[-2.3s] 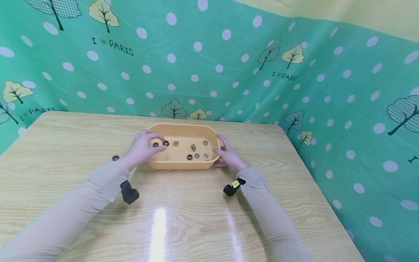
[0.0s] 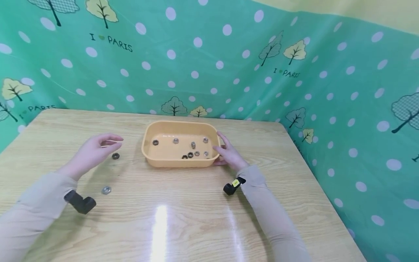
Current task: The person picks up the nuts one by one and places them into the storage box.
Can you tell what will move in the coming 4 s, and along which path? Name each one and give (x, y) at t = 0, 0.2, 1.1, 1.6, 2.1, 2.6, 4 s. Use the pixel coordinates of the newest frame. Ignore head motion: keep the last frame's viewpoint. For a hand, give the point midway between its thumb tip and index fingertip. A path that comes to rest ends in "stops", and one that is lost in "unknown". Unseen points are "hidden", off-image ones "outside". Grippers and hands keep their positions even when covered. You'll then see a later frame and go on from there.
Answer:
left hand: (118, 141) (114, 143) (112, 150) (114, 155) (113, 155) (114, 158) (110, 153)

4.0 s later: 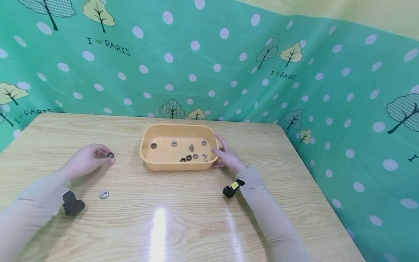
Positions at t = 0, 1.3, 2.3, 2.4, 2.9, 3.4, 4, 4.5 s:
dark metal nut: (111, 155) (119, 152) (132, 147) (134, 146) (145, 143) (153, 142) (161, 144) (165, 145)
left hand: (108, 156) (116, 153) (129, 147) (130, 146) (141, 143) (151, 143) (157, 145) (162, 146)

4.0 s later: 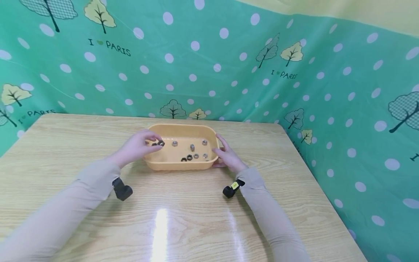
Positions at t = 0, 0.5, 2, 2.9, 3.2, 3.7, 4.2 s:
dark metal nut: (161, 143) (165, 144) (153, 152) stops
left hand: (158, 145) (162, 146) (159, 144) (153, 141) (143, 141) (126, 144) (114, 155)

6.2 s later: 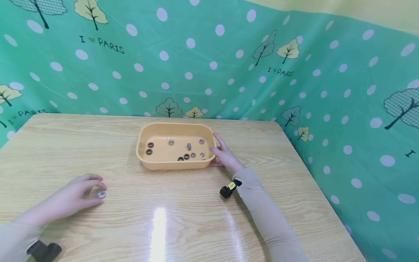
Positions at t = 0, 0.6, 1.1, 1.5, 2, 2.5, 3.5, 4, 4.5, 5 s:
silver metal nut: (101, 194) (100, 194) (100, 195) (100, 195) (100, 194) (101, 192) (109, 179) (119, 175) (128, 171) (139, 165)
left hand: (101, 198) (98, 199) (96, 198) (97, 199) (97, 198) (99, 195) (105, 181) (115, 178) (125, 174) (137, 167)

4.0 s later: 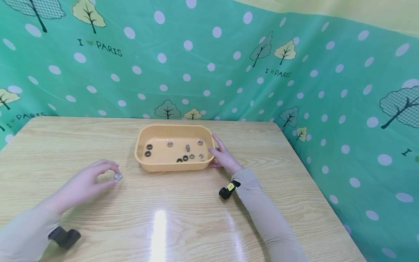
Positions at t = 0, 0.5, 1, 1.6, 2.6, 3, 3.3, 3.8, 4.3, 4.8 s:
silver metal nut: (118, 177) (126, 172) (138, 166) (145, 159) (158, 146) (162, 143) (165, 142) (168, 141) (168, 142) (162, 151)
left hand: (114, 180) (123, 176) (135, 169) (141, 160) (155, 148) (158, 145) (161, 144) (165, 144) (165, 144) (163, 140)

